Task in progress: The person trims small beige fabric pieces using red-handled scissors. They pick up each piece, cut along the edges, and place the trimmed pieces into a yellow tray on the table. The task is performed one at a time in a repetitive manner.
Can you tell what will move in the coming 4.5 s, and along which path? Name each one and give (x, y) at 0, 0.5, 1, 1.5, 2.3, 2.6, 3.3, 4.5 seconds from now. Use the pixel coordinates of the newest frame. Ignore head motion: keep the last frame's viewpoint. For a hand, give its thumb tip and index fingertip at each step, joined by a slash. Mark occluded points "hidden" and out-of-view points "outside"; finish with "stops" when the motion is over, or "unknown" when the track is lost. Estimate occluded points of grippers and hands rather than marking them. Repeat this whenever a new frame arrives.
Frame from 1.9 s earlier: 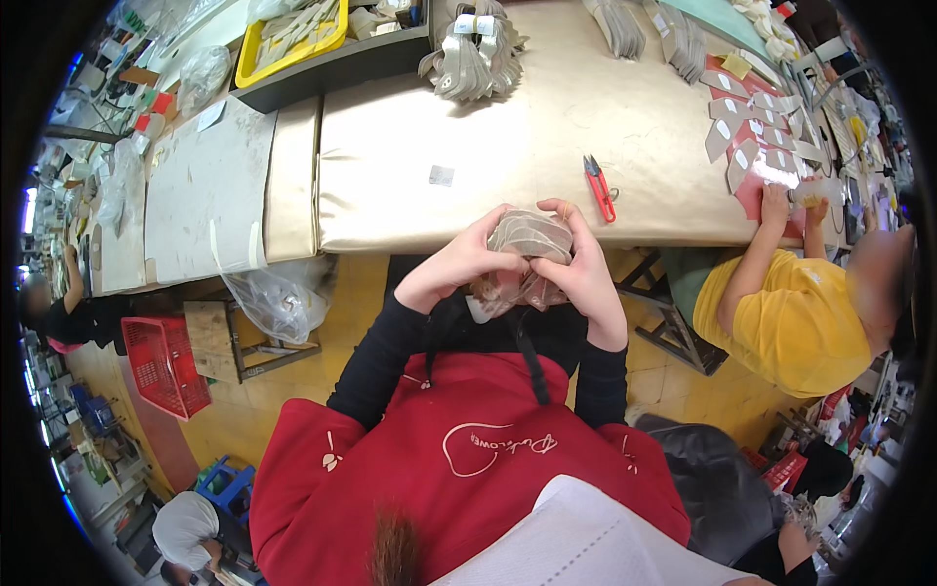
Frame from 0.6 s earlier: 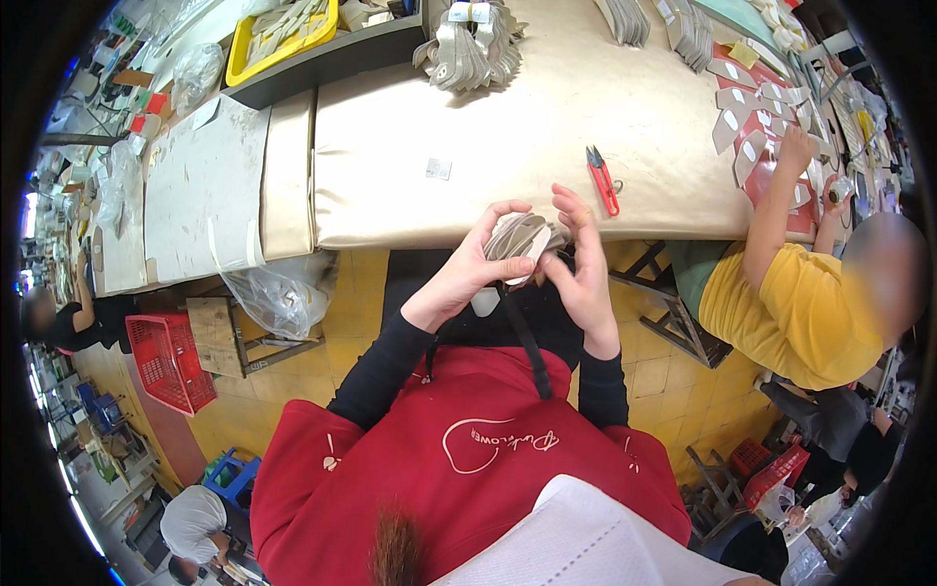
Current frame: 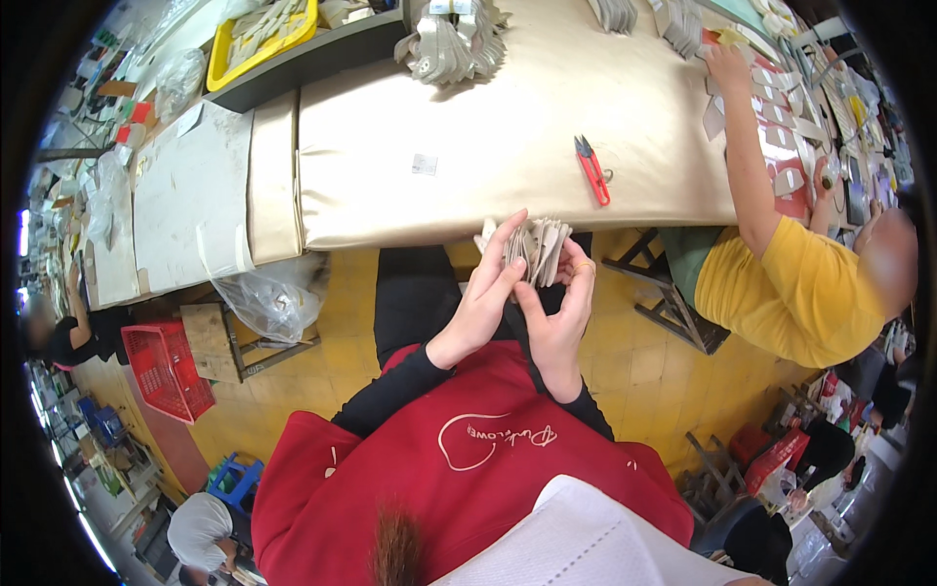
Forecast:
stack of beige fabric pieces: (533, 249) (533, 289) (531, 285) (520, 274) (516, 275) (533, 274) (512, 274) (517, 274)
left hand: (520, 260)/(519, 212) (532, 293)/(528, 249) (538, 310)/(535, 255) (524, 294)/(517, 244) (505, 285)/(507, 244) (471, 261)/(472, 235) (513, 280)/(504, 243) (511, 282)/(491, 236)
right hand: (520, 279)/(566, 242) (541, 301)/(559, 272) (544, 292)/(559, 267) (525, 282)/(550, 253) (528, 287)/(543, 254) (569, 277)/(582, 253) (505, 296)/(541, 251) (519, 284)/(538, 254)

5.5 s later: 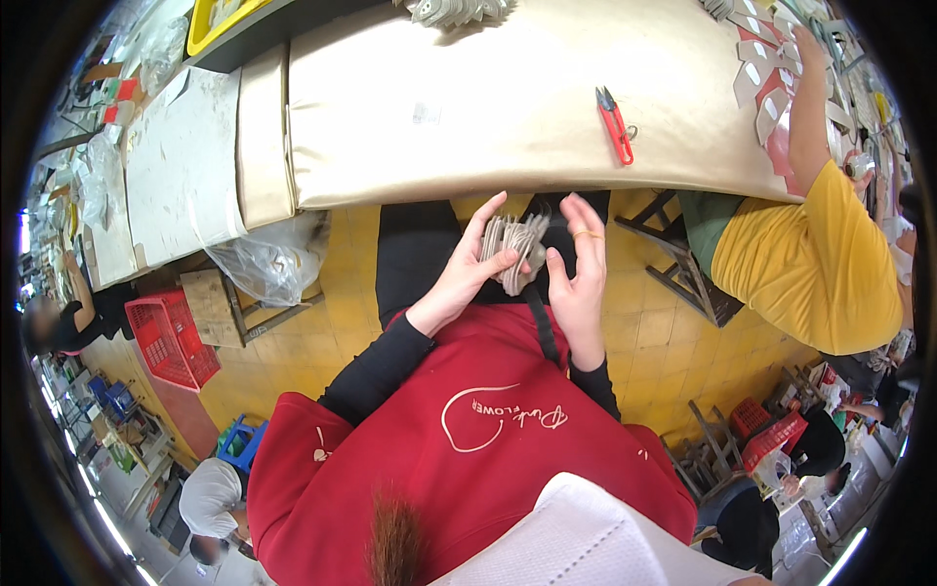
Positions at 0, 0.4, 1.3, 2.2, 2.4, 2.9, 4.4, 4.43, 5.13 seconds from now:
stack of beige fabric pieces: (514, 246) (510, 257) (511, 259) (437, 198) (433, 196) (485, 196) (413, 227) (408, 224) (490, 187)
yellow rubber band: (589, 234) (542, 234) hidden (462, 85) (464, 87) (545, 221) hidden hidden hidden
left hand: (519, 253)/(506, 197) (518, 291)/(507, 199) (517, 289)/(496, 197) (397, 195)/(407, 163) (382, 194)/(406, 165) (478, 215)/(472, 161) (394, 222)/(407, 196) (390, 220)/(403, 194) (487, 252)/(495, 205)
right hand: (554, 251)/(564, 207) (516, 273)/(513, 218) (507, 282)/(506, 228) (436, 113)/(435, 90) (434, 117)/(435, 92) (481, 242)/(496, 203) (474, 152)/(458, 127) (482, 158)/(461, 134) (538, 184)/(474, 162)

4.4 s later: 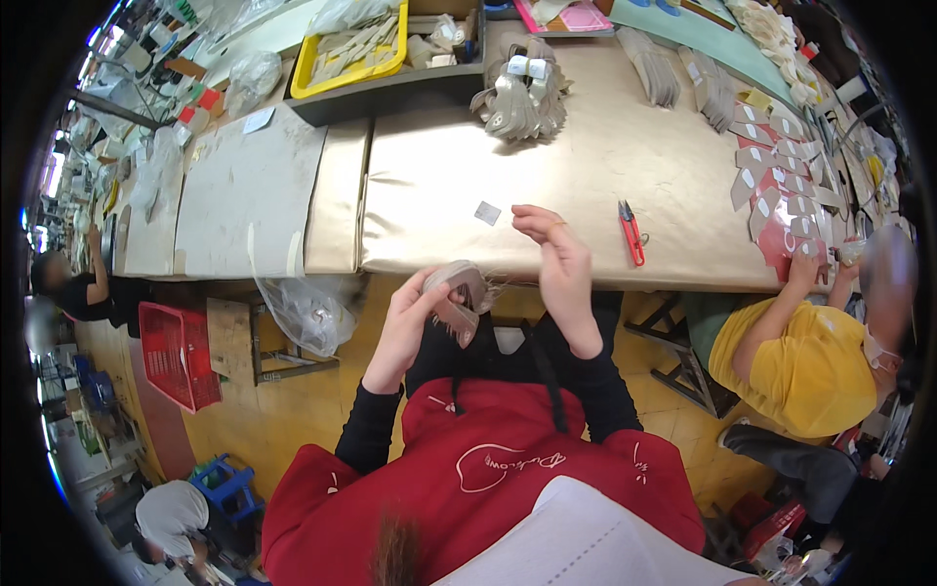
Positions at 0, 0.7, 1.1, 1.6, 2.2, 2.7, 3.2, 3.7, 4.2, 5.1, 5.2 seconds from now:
stack of beige fabric pieces: (460, 292) (532, 269) (543, 353) (482, 218) (474, 261) (497, 341) (454, 213) (496, 296) (456, 286) (474, 280) (482, 279)
small gray square label: (488, 212) (488, 212) (488, 212) (488, 212) (488, 212) (488, 212) (488, 212) (488, 212) (488, 212) (515, 205) (519, 222)
yellow rubber band: hidden hidden (581, 319) (506, 295) (479, 282) (500, 278) (480, 254) (521, 308) (457, 280) (463, 235) (474, 235)
left hand: (447, 284)/(458, 267) (524, 321)/(535, 283) (528, 369)/(534, 345) (460, 235)/(463, 211) (468, 285)/(458, 251) (487, 368)/(500, 343) (463, 256)/(450, 216) (487, 346)/(501, 318) (456, 288)/(452, 265) (457, 244)/(473, 220) (468, 242)/(487, 222)
right hand: (529, 244)/(516, 223) (569, 269)/(520, 248) (597, 303)/(546, 258) (588, 414)/(563, 394) (513, 280)/(483, 261) (503, 280)/(479, 228) (567, 273)/(516, 243) (545, 255)/(492, 247) (479, 310)/(466, 297) (519, 207)/(515, 195) (525, 225)/(520, 209)

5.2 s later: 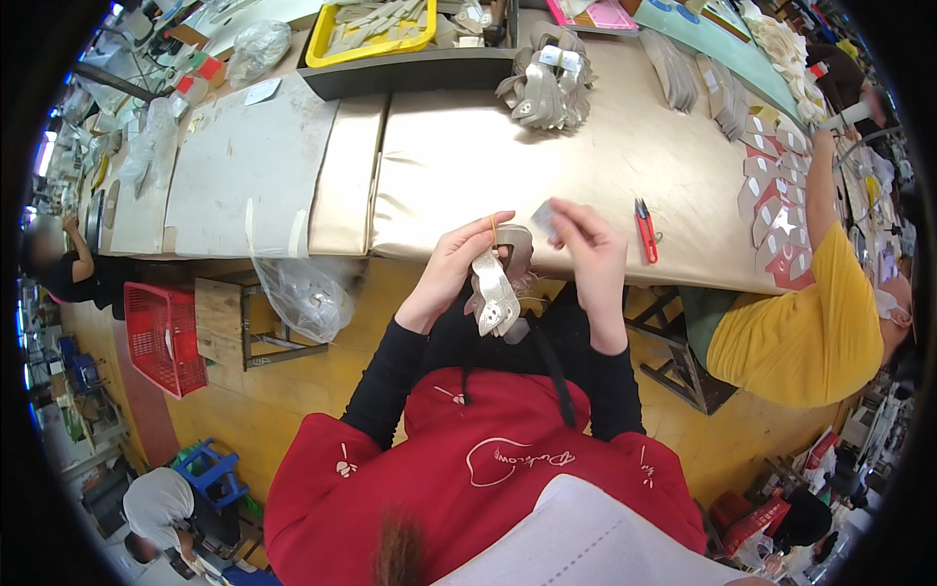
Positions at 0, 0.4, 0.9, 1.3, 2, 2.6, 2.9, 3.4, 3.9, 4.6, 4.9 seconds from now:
stack of beige fabric pieces: (501, 274) (507, 288) (516, 295) (517, 296) (518, 301) (535, 245) (539, 265) (533, 290) (541, 311) (551, 303) (543, 299)
small gray square label: (545, 218) (522, 243) (524, 259) hidden hidden hidden hidden hidden hidden (574, 266) (574, 269)
yellow rubber band: (495, 229) (507, 235) hidden hidden hidden hidden hidden hidden hidden (569, 265) (570, 269)
left hand: (489, 235)/(508, 216) (503, 243)/(523, 226) (513, 269)/(524, 231) (507, 265)/(517, 241) (520, 242)/(520, 236) (531, 252)/(530, 231) (544, 266)/(554, 243) (554, 279)/(561, 255) (565, 282)/(569, 265) (563, 274)/(565, 271) (559, 269)/(554, 251)
right hand: (549, 222)/(544, 205) (531, 246)/(531, 235) (532, 256)/(528, 247) (525, 262)/(516, 252) (530, 246)/(532, 240) (539, 259)/(547, 253) (547, 262)/(551, 258) (561, 264)/(559, 267) (567, 268)/(563, 267) (588, 268)/(591, 253) (573, 286)/(574, 256)

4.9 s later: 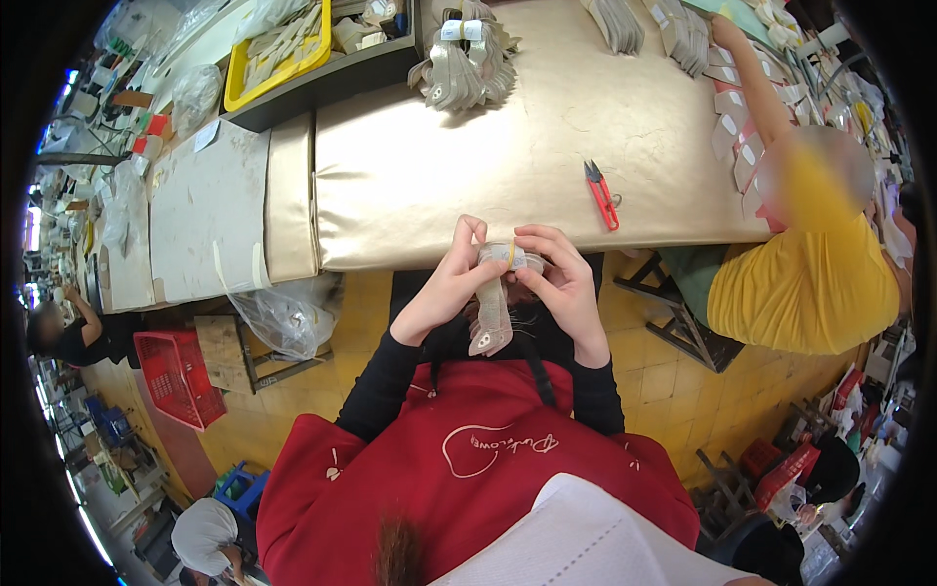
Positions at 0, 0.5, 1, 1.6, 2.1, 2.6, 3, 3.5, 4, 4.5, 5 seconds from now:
stack of beige fabric pieces: (498, 287) (503, 289) (581, 254) (518, 213) (479, 164) (478, 162) (483, 164) (499, 174) stops
red-handled scissors: (602, 195) (602, 195) (602, 195) (602, 195) (602, 195) (602, 195) (600, 186) (626, 171) (552, 117) (378, 35) (629, 185)
small gray square label: (512, 256) (518, 259) (605, 248) (504, 182) hidden hidden hidden hidden hidden hidden hidden
yellow rubber band: (512, 255) (518, 258) (604, 248) (511, 188) hidden hidden hidden hidden hidden hidden hidden
curved beige fabric piece: hidden hidden hidden hidden hidden hidden hidden hidden hidden (375, 71) (462, 163)
curved beige fabric piece: hidden hidden hidden hidden hidden hidden hidden hidden hidden (361, 51) (529, 150)
left hand: (500, 258)/(493, 238) (489, 250)/(499, 226) (456, 246)/(434, 210) (505, 210)/(479, 179) (433, 180)/(424, 160) (434, 176)/(423, 157) (450, 177)/(435, 156) (374, 177)/(378, 169) (382, 185)/(386, 179) (358, 162)/(383, 134) (438, 195)/(435, 173)
right hand: (519, 272)/(515, 240) (522, 276)/(523, 245) (588, 262)/(600, 228) (590, 192)/(610, 171) (584, 187)/(597, 166) (583, 185)/(595, 164) (591, 186)/(604, 164) (610, 168)/(614, 175) (383, 31)/(386, 21) (390, 39)/(393, 43) (584, 119)/(575, 124)

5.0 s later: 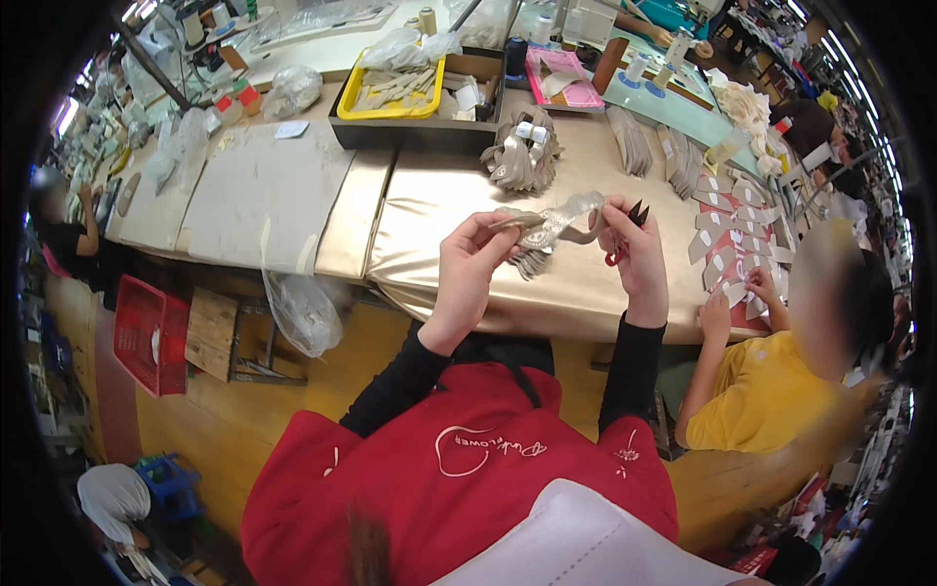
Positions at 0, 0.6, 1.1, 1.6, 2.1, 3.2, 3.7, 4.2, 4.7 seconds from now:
red-handled scissors: (627, 234) (528, 306) (591, 259) (615, 277) (587, 263) (542, 280) (552, 281) (543, 279) (545, 274)
curved beige fabric piece: (515, 221) (490, 235) (479, 236) (467, 232) (490, 229) stops
curved beige fabric piece: (571, 214) (530, 225) (506, 232) (506, 232) (527, 285) stops
left hand: (509, 228)/(509, 215) (482, 234)/(485, 228) (460, 230)/(468, 233) (449, 223)/(452, 224) (526, 293)/(530, 283) (518, 289)/(520, 280) stops
right hand: (604, 206)/(597, 208) (527, 271)/(507, 266) (604, 239)/(596, 228) (610, 277)/(615, 267) (581, 287)/(586, 259) (532, 294)/(538, 282) (540, 294)/(547, 284) (531, 290)/(539, 282) (535, 288)/(538, 283)

